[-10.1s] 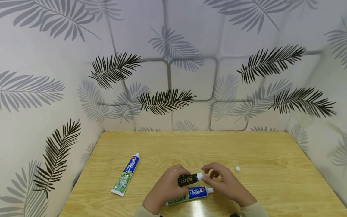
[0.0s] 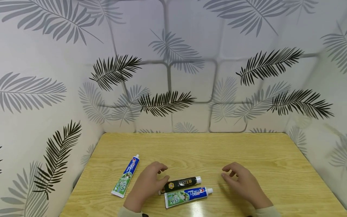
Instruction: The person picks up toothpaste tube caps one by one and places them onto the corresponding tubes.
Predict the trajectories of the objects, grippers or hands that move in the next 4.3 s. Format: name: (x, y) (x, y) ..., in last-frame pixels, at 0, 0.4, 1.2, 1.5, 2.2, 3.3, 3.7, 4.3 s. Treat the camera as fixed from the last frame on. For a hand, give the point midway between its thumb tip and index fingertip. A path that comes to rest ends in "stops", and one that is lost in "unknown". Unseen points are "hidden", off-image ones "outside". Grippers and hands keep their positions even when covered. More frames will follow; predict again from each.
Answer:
left hand: (170, 168) (165, 165) (155, 161) (150, 162) (143, 162) (138, 162) stops
right hand: (218, 167) (224, 164) (231, 163) (233, 162) (233, 164) (230, 168) stops

